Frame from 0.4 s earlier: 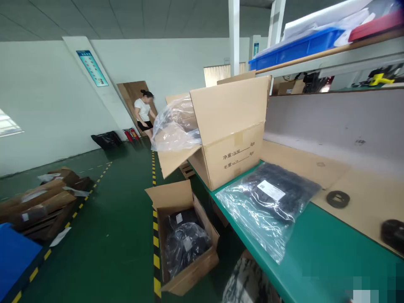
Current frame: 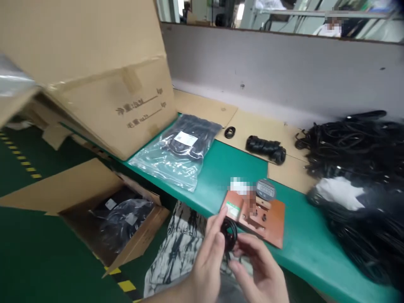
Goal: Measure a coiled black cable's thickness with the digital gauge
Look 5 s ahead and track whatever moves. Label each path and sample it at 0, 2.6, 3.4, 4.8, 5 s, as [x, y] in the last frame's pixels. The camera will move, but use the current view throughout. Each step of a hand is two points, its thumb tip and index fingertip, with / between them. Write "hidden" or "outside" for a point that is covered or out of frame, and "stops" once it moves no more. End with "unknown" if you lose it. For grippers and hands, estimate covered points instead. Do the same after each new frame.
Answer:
coiled black cable: [229, 234] [233, 138] [231, 128] stops
left hand: [219, 228]/[226, 211] [232, 156]/[233, 154] [234, 134]/[231, 131] [240, 127]/[236, 123] [253, 136]/[247, 136]
right hand: [236, 257]/[239, 239] [291, 229]/[290, 228] [291, 224]/[285, 221] [298, 223]/[287, 220] [296, 222]/[286, 219]

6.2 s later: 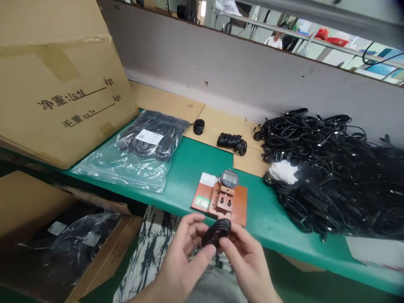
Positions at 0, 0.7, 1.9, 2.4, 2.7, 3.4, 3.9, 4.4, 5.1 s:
coiled black cable: [217, 232] [210, 245] [210, 254] [215, 249] [215, 252] [219, 256] [217, 253] [212, 230] [209, 228]
left hand: [210, 244]/[206, 226] [216, 249]/[217, 251] [219, 255]/[209, 253] [217, 262]/[217, 259] [224, 269]/[226, 263] [226, 262]/[225, 279] [225, 253]/[213, 268] [217, 228]/[210, 241] [218, 226]/[212, 240]
right hand: [222, 237]/[218, 225] [222, 249]/[223, 243] unknown

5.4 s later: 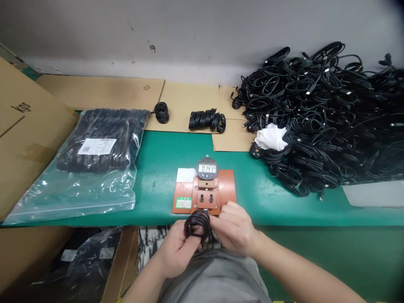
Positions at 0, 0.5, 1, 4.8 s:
coiled black cable: [198, 225] [199, 223] [199, 222] [208, 248]
right hand: [215, 224]/[204, 218] [215, 221]/[204, 215] [215, 221]/[204, 217] [205, 266]/[207, 242]

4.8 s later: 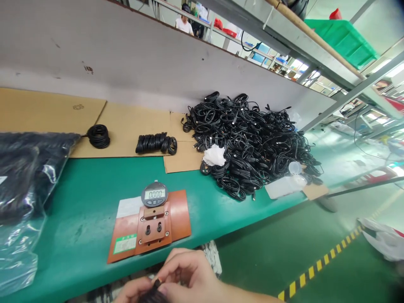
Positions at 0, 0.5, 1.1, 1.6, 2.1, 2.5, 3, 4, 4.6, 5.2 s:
coiled black cable: [153, 295] outside outside [161, 278] [165, 272] [162, 271] [162, 268] stops
right hand: outside/[153, 288] [156, 295]/[159, 298] [178, 300]/[151, 300] [168, 272]/[150, 269] [172, 267]/[163, 279] [171, 265]/[151, 268] [170, 263]/[156, 269] [168, 261]/[168, 275] [169, 259]/[174, 275] [171, 259]/[177, 272]

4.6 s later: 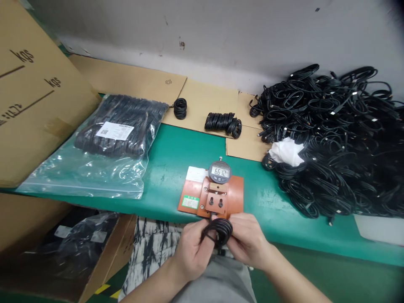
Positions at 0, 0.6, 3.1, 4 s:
coiled black cable: [217, 231] [217, 232] [201, 203] [178, 99]
left hand: [212, 229]/[212, 243] [213, 229]/[214, 242] [194, 230]/[199, 223] [180, 109]/[178, 104]
right hand: [226, 231]/[227, 245] [226, 230]/[230, 244] [226, 199]/[214, 182] [237, 147]/[230, 153]

